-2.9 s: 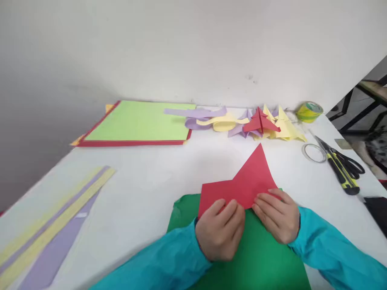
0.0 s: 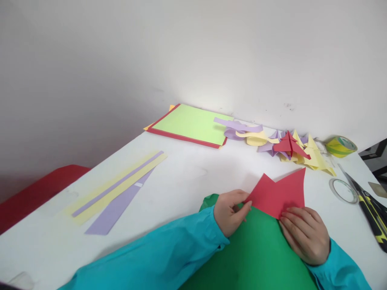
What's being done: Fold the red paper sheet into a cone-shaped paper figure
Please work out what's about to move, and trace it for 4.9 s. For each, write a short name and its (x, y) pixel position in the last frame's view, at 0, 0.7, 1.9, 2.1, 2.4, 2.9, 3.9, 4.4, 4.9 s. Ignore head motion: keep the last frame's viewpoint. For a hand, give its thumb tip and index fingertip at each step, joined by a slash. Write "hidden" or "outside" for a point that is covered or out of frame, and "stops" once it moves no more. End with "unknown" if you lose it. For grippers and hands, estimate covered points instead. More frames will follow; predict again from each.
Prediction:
folded red paper sheet: (280, 197) (288, 215) (286, 242) (286, 242) (286, 242) (287, 241) (273, 212) (279, 210) (279, 207)
left hand: (253, 202)/(255, 209) (254, 230)/(271, 220) (256, 243)/(259, 223) (256, 243)/(259, 222) (255, 243)/(259, 222) (255, 246)/(259, 223) (246, 225)/(255, 218) outside/(268, 248) outside/(265, 245)
right hand: (284, 223)/(280, 220) (294, 225)/(283, 217) outside outside outside outside (266, 218)/(278, 217) (272, 208)/(283, 212) (272, 207)/(282, 211)

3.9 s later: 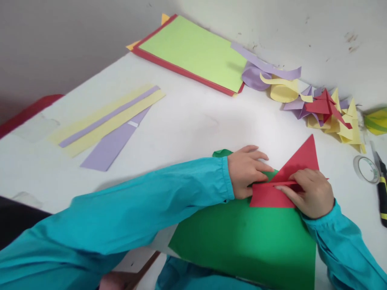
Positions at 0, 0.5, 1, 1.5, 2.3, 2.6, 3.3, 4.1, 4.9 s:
folded red paper sheet: (289, 179) (293, 178) (294, 175) (294, 176) (297, 176) (301, 179) (300, 178) (305, 178) (306, 181)
left hand: (257, 185)/(267, 181) (274, 241)/(275, 208) (269, 243)/(272, 205) (270, 242)/(274, 207) (268, 245)/(275, 207) (268, 245)/(273, 208) (264, 247)/(269, 207) (267, 204)/(263, 188) (273, 195)/(270, 189)
right hand: (280, 183)/(291, 184) (286, 175)/(296, 180) (286, 174)/(296, 179) (286, 174)/(296, 180) (284, 173)/(298, 165) (276, 204)/(273, 194) (273, 204)/(270, 192) (275, 201)/(271, 191) (279, 193)/(275, 197)

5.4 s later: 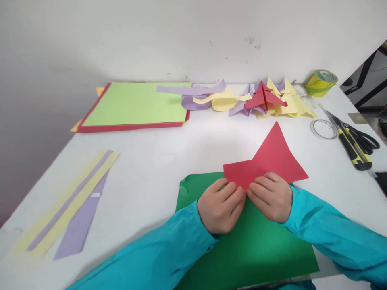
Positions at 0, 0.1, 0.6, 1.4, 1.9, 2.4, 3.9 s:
folded red paper sheet: (268, 164) (270, 165) (269, 168) (263, 168) (254, 166) (247, 163) (252, 158)
left hand: (245, 198)/(245, 196) (244, 200)/(245, 197) (232, 204)/(238, 199) (239, 206)/(245, 199) (234, 198)/(239, 198) (221, 190)/(227, 191) (246, 177)/(256, 156)
right hand: (249, 193)/(248, 195) (250, 194)/(249, 197) (255, 194)/(252, 195) (255, 202)/(248, 199) (259, 190)/(257, 191) (278, 163)/(273, 159) (265, 162)/(258, 156)

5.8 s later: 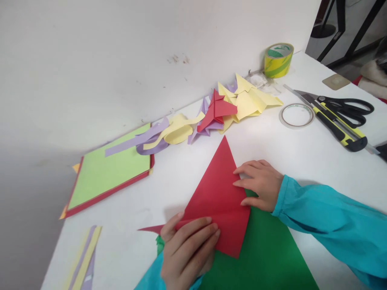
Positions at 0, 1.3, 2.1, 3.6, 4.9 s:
folded red paper sheet: (215, 205) (212, 191) (213, 190) (209, 194) (205, 197)
left hand: (212, 233)/(222, 231) (234, 229)/(247, 209) (242, 238)/(249, 207) (236, 245)/(242, 213) (228, 252)/(231, 218)
right hand: (240, 205)/(234, 185) (246, 193)/(225, 173) (246, 193)/(226, 174) (245, 205)/(226, 177) (238, 220)/(229, 218)

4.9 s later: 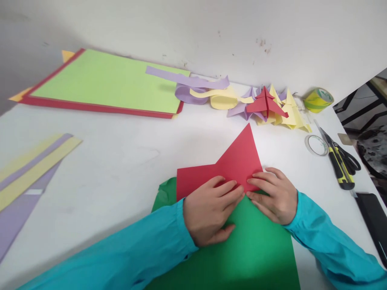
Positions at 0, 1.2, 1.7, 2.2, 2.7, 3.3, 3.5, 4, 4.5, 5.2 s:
folded red paper sheet: (227, 169) (228, 169) (228, 168) (230, 168) (228, 168) (227, 169) (227, 169) (228, 171) (234, 168) (234, 166)
left hand: (236, 224)/(245, 197) (240, 227)/(247, 195) (231, 223)/(235, 202) (217, 211)/(232, 197) (226, 221)/(234, 197) (221, 217)/(229, 199) (217, 215)/(226, 200) (207, 205)/(224, 200) (212, 192)/(228, 189) (245, 213)/(256, 190)
right hand: (253, 201)/(245, 196) (255, 202)/(248, 194) (260, 194)/(258, 195) (259, 202)/(252, 193) (246, 201)/(239, 198) (264, 193)/(261, 195) (270, 191)/(266, 193) (275, 190)/(269, 191) (266, 191)/(257, 188) (270, 190)/(256, 193)

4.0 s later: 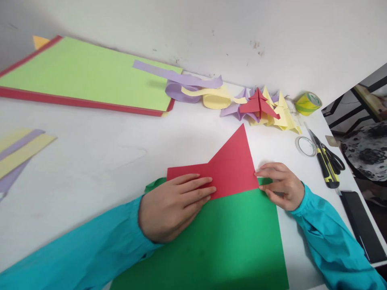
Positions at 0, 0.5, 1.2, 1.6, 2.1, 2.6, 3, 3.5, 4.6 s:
folded red paper sheet: (220, 171) (226, 168) (226, 166) (226, 165) (226, 167) (225, 168) (226, 168) (227, 169) (225, 165)
left hand: (197, 206)/(215, 200) (203, 193)/(220, 190) (236, 213)/(247, 190) (228, 214)/(240, 193) (207, 217)/(222, 197) (177, 210)/(203, 200) (163, 213)/(191, 202) (146, 215)/(172, 207) (205, 209)/(220, 195)
right hand: (266, 190)/(260, 191) (257, 190)/(249, 188) (262, 190)/(248, 192) (259, 192)/(248, 192) (261, 190)/(249, 191) (262, 191)/(249, 192) (262, 191)/(249, 192) (263, 190)/(249, 192) (230, 206)/(224, 196)

